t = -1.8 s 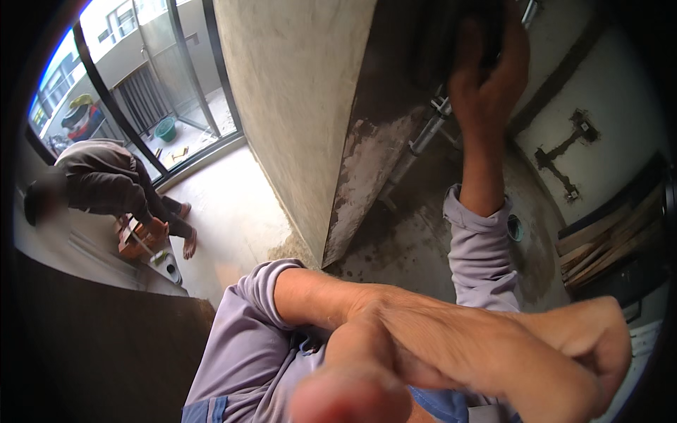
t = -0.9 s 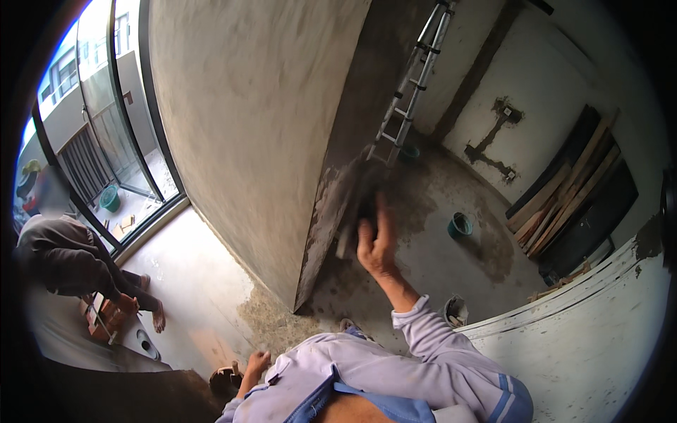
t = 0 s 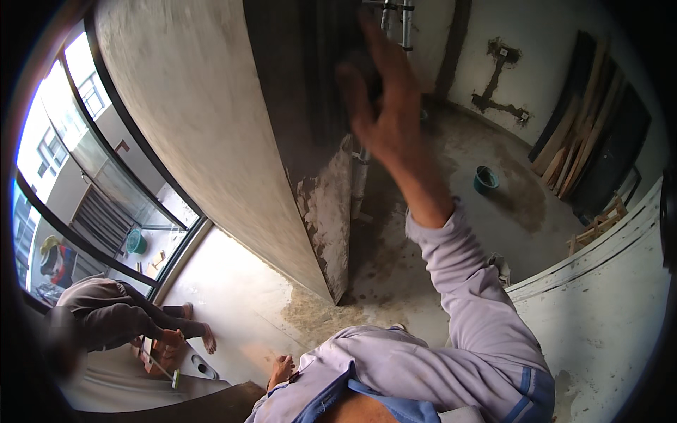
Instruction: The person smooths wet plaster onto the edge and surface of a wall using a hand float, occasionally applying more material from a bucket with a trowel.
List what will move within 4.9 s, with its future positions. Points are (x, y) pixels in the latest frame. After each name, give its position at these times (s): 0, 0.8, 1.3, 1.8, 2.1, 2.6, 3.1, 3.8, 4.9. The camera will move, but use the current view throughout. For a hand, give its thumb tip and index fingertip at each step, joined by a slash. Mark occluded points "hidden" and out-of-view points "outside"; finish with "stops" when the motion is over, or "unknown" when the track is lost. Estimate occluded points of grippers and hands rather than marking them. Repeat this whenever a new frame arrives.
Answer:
black rectangular hand float: (344, 63) (341, 191) (329, 50) (346, 27) (339, 165) (334, 146) (320, 99) (322, 176) (323, 91)
left hand: (291, 358)/(292, 361) (296, 347)/(297, 349) (289, 346)/(291, 348) (289, 358)/(292, 361) (283, 344)/(284, 346) (285, 348)/(286, 350) (286, 352)/(286, 352) (286, 348)/(287, 350) (227, 248)/(190, 216)
right hand: (350, 78)/(369, 31) (352, 208)/(357, 177) (338, 54)/(349, 5) (360, 41)/outside (356, 153)/(361, 114) (348, 156)/(351, 122) (330, 126)/(337, 75) (331, 183)/(334, 141) (337, 119)/(341, 89)

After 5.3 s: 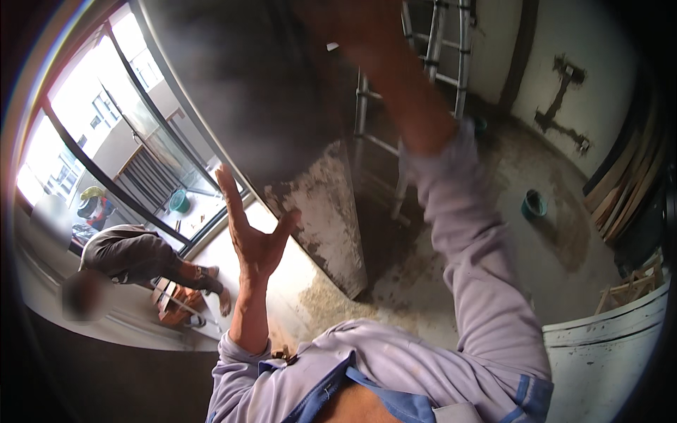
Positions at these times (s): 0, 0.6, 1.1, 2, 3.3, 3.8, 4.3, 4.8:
black rectangular hand float: (296, 21) (297, 24) (299, 28) (291, 158) (118, 74) (227, 144) outside (337, 115)
left hand: (298, 207)/(227, 163) (303, 206)/(249, 164) (304, 212)/(245, 169) (253, 240)/(258, 154) (205, 199)/(221, 154) (220, 202)/(238, 173) (228, 158)/(205, 120) (225, 129)/(214, 72)
right hand: outside outside (303, 23)/outside (299, 163)/(298, 114) (144, 79)/(80, 56) (248, 165)/(215, 131) unknown

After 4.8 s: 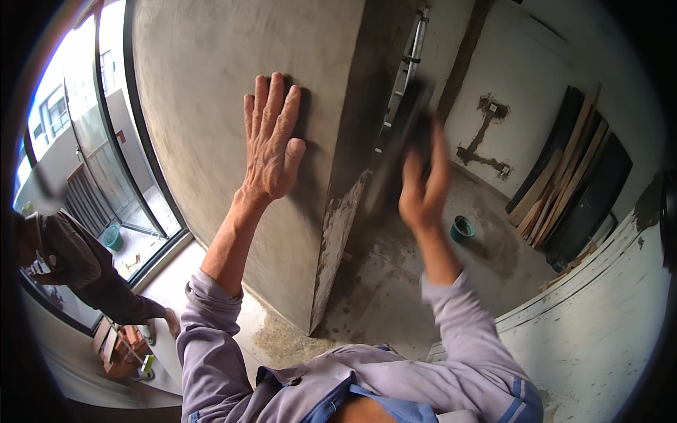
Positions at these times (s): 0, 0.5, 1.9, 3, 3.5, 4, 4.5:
black rectangular hand float: (402, 148) (383, 253) (261, 407) (283, 397) (391, 239) (396, 115) (394, 122)
left hand: (306, 139)/(299, 83) (238, 277)/(215, 246) (368, 392)/(355, 401) (367, 414)/(356, 414) outside (330, 382)/(326, 381) (300, 395)/(298, 394)
right hand: (413, 150)/(437, 117) (387, 262)/(391, 242) (256, 402)/(256, 404) (278, 394)/(271, 396) (414, 255)/(393, 219) (415, 129)/(409, 109) (412, 131)/(406, 109)

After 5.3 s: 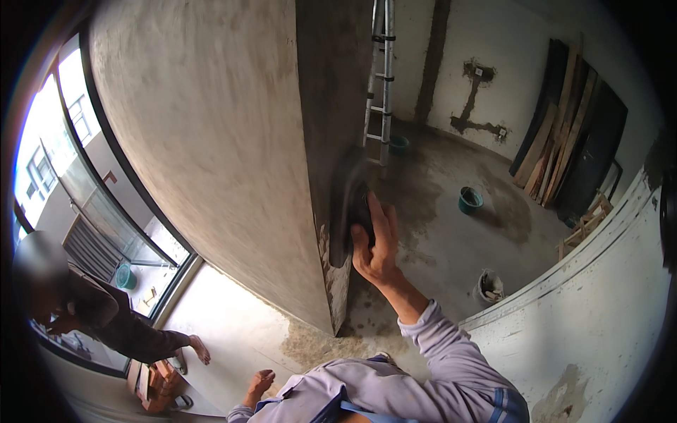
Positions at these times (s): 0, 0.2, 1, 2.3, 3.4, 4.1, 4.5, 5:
black rectangular hand float: (349, 206) (349, 115) (352, 147) (340, 210) (333, 139) (334, 151) (337, 153) (347, 218)
left hand: (273, 375)/(271, 374) (276, 380)/(274, 377) (290, 378)/(288, 376) (307, 380)/(303, 378) (277, 374)/(276, 374) (269, 373)/(267, 370) (224, 305)/(188, 276) (260, 246)/(228, 174)
right hand: (358, 221)/(370, 189) (368, 128)/(384, 87) (365, 148)/(374, 111) (345, 208)/(344, 171) (346, 150)/(358, 96) (348, 160)/(355, 122) (352, 161)/(349, 128) (354, 211)/(355, 185)

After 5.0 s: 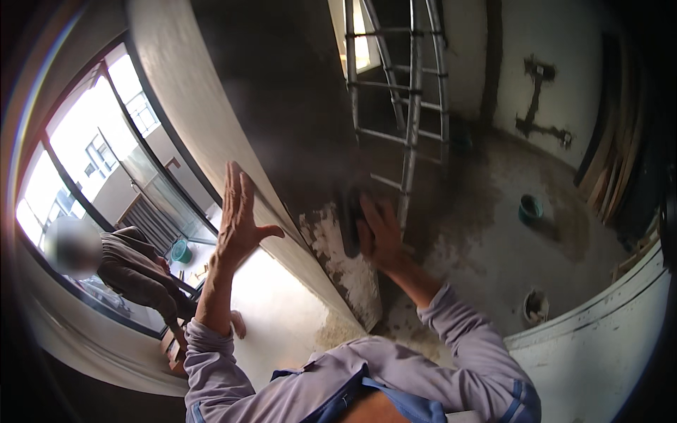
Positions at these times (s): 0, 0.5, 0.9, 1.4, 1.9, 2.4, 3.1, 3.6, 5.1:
black rectangular hand float: (352, 217) (308, 28) (366, 229) (341, 208) (318, 122) (317, 115) (303, 170) (289, 143) (202, 77)
left hand: (280, 235)/(244, 172) (290, 237)/(259, 176) (290, 231)/(264, 177) (294, 234)/(273, 180) (295, 235)/(275, 183) (288, 223)/(265, 163) (278, 207)/(255, 129) (277, 209)/(258, 135) (290, 221)/(242, 169)
right hand: (361, 210)/(361, 185) (287, 8)/outside (375, 244)/(380, 218) (351, 222)/(358, 190) (326, 125)/(333, 73) (333, 127)/(339, 74) (329, 177)/(317, 137) (317, 122)/(308, 78) (250, 114)/(184, 86)

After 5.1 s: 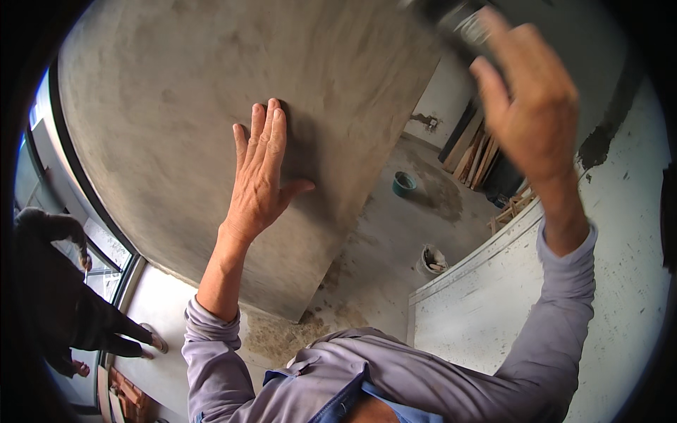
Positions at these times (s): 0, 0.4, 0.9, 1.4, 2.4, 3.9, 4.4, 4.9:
black rectangular hand float: (465, 26) (414, 115) (428, 131) (399, 134) (394, 146) (423, 95) (430, 76) (425, 84)
left hand: (302, 180)/(281, 107) (298, 177)/(281, 105) (318, 144)/(370, 75) (318, 150)/(376, 79) (313, 160)/(371, 81) (316, 160)/(287, 84) (313, 157)/(308, 94) (334, 137)/(392, 59)
right hand: (484, 75)/(476, 28) (444, 127)/(432, 92) (437, 145)/(446, 115) (404, 138)/(421, 115) (397, 146)/(412, 118) (443, 116)/(426, 85) (455, 92)/(436, 59) (446, 77)/(454, 50)

